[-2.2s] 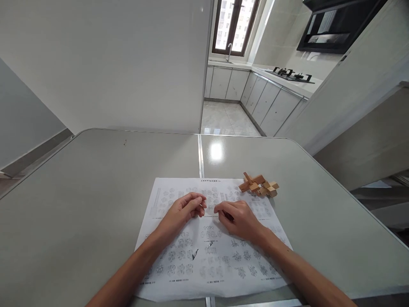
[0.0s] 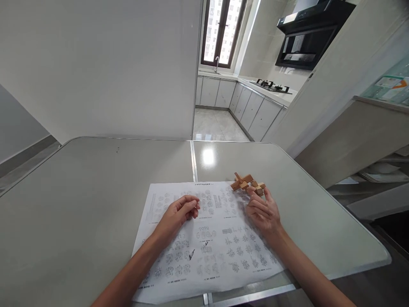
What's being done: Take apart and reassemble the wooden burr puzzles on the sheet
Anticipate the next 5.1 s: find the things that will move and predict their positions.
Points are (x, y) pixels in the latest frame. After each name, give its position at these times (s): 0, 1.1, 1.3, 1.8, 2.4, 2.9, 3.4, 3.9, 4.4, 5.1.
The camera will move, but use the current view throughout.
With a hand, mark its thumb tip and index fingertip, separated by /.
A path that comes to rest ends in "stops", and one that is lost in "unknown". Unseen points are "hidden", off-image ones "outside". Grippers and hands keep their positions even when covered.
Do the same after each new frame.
small pale notched wooden piece: (258, 189) (199, 201) (199, 201) (196, 200) (194, 202) (195, 202) (195, 203) (198, 206) (198, 208) (169, 196)
small pale notched wooden piece: (262, 187) (195, 205) (195, 204) (190, 198) (190, 202) (189, 202) (189, 203) (192, 205) (205, 191) (203, 192)
small pale notched wooden piece: (256, 191) (202, 199) (202, 200) (196, 195) (196, 198) (196, 196) (196, 198) (204, 204) (213, 194) (209, 194)
left hand: (197, 200)/(200, 204) (201, 211)/(202, 194) (202, 207)/(200, 193) (204, 209)/(192, 191) (203, 215)/(197, 192) (205, 213)/(195, 193) (205, 212)/(194, 194) (207, 219)/(199, 202) (210, 219)/(199, 204) (177, 197)/(164, 189)
right hand: (264, 186)/(259, 189) (198, 213)/(210, 218) (199, 212)/(208, 220) (201, 201)/(201, 202) (200, 205)/(195, 212) (198, 210)/(201, 205) (199, 207)/(202, 206) (199, 221)/(196, 196) (207, 209)/(208, 183) (204, 205)/(204, 184)

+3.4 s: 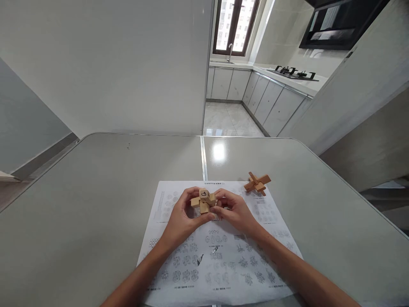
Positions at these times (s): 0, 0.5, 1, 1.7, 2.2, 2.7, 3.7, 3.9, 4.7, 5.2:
small pale notched wooden piece: (204, 203) (207, 207) (208, 209) (177, 193) (171, 191) stops
small pale notched wooden piece: (197, 202) (201, 205) (215, 191) (213, 192) (208, 201) (208, 203) (198, 197) (203, 203) (201, 201) (196, 203)
small pale notched wooden piece: (206, 197) (214, 205) (223, 198) (221, 199) (217, 208) (215, 207) (212, 203) (211, 204) (204, 203) (198, 203)
left hand: (215, 214)/(204, 193) (218, 221)/(209, 202) (221, 221)/(208, 203) (185, 194)/(172, 185) (201, 204)/(205, 194) (204, 207)/(207, 202) (196, 202)/(193, 204) (202, 208)/(198, 211) (205, 210)/(200, 204) (203, 206)/(202, 191)
right hand: (209, 208)/(212, 206) (209, 222)/(205, 195) (217, 210)/(218, 182) (214, 206)/(214, 182) (211, 216)/(207, 188) (208, 220)/(208, 193) (209, 211)/(210, 191) (208, 211)/(209, 190) (213, 209)/(204, 191) (214, 208)/(205, 197)

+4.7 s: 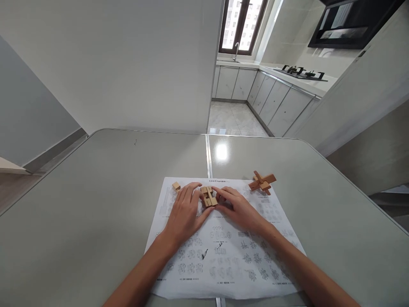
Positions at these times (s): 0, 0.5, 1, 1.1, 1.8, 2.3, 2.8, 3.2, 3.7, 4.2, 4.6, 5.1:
small pale notched wooden piece: (206, 197) (201, 199) (198, 196) (196, 194) hidden hidden hidden (184, 187) stops
small pale notched wooden piece: (212, 196) (207, 196) (202, 191) (200, 190) (188, 183) stops
brown C-notched wooden slat: (263, 182) (263, 182) (263, 182) (263, 182) (263, 182) (269, 175) (235, 183) (231, 205) (218, 196) (220, 197) (219, 198) (213, 199)
brown C-notched wooden slat: (264, 185) (264, 185) (264, 185) (264, 185) (264, 185) (249, 187) (234, 188) (227, 211) (212, 201) (211, 201) stops
brown wooden slat with closed slot: (261, 181) (261, 181) (261, 181) (261, 181) hidden hidden (234, 183) (224, 214) (213, 207) (215, 206) (214, 205) (213, 203)
left hand: (210, 206)/(205, 200) (207, 202)/(207, 188) (203, 198)/(206, 189) (201, 197)/(201, 189) (198, 192)/(194, 182) (201, 194)/(199, 184) (205, 196)/(206, 190) (218, 230)/(224, 192) (214, 226)/(218, 190) (223, 230)/(215, 189) (222, 230)/(215, 189) (222, 218)/(212, 184)
right hand: (217, 205)/(209, 187) (218, 204)/(210, 193) (220, 200)/(213, 192) (220, 199)/(214, 192) (253, 170)/(243, 175) (257, 170)/(249, 167) (230, 194)/(234, 216) (236, 225)/(248, 234) (223, 206)/(228, 226) (223, 204)/(235, 218) (221, 206)/(234, 221) (230, 185)/(221, 193)

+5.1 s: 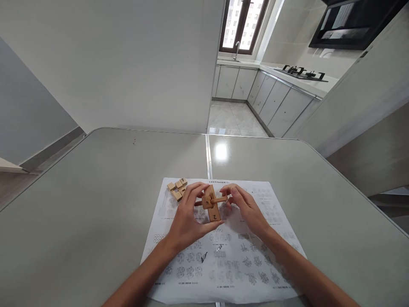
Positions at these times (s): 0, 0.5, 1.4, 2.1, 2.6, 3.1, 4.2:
brown C-notched wooden slat: (212, 201) (220, 202) (216, 202) (221, 209) (219, 209) (215, 198) (210, 201)
brown C-notched wooden slat: (207, 202) (212, 207) (205, 208) (211, 209) (211, 209) (221, 204) (227, 186)
brown wooden slat with closed slot: (213, 205) (212, 206) (212, 203) (218, 208) (217, 208) (218, 193) (210, 200)
left hand: (222, 220)/(211, 186) (213, 210)/(214, 190) (219, 215)/(209, 185) (225, 227)/(215, 190) (227, 231)/(215, 188) (210, 200)/(210, 204) (198, 189)/(199, 199)
right hand: (230, 187)/(220, 195) (215, 222)/(214, 184) (224, 203)/(214, 188) (227, 218)/(211, 186) (223, 215)/(212, 192) (219, 217)/(217, 189) (221, 194)/(229, 177)

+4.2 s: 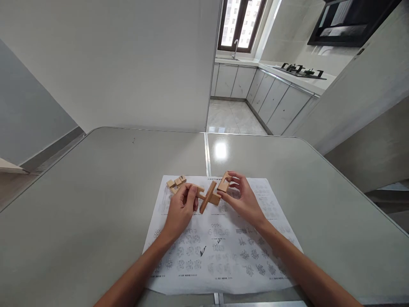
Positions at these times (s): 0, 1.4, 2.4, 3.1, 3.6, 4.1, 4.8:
brown C-notched wooden slat: (208, 197) (214, 196) (201, 187) (198, 212) (198, 216) (198, 217) (193, 214)
brown C-notched wooden slat: (224, 182) (210, 203) (210, 203) (210, 197) (209, 197) (207, 206) (199, 213)
brown wooden slat with closed slot: (208, 197) (213, 199) (233, 187) (220, 201) (220, 203) (221, 210) (207, 212)
left hand: (197, 186)/(198, 196) (205, 189)/(201, 198) (192, 182)/(189, 192) (200, 192)/(196, 205) (197, 195)/(193, 202) (197, 197)/(193, 202) (188, 187)/(184, 175)
right hand: (219, 191)/(227, 174) (209, 215)/(214, 180) (223, 196)/(229, 171) (212, 212)/(211, 185) (213, 213)/(207, 187) (215, 225)/(204, 192) (199, 235)/(192, 199)

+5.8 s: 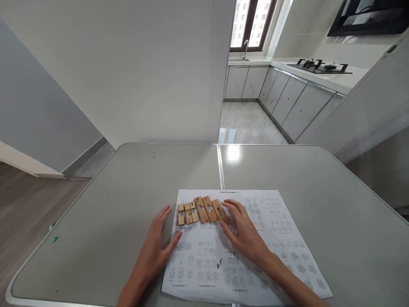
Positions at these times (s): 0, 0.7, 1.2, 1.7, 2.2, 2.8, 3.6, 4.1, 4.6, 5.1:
left hand: (177, 232)/(171, 209) (176, 238)/(173, 220) (177, 238)/(174, 220) (177, 237)/(175, 220) (177, 236)/(175, 221) stops
right hand: (224, 221)/(221, 205) (221, 238)/(216, 215) (251, 259)/(244, 255) (252, 265)/(246, 264) (252, 263)/(246, 264) stops

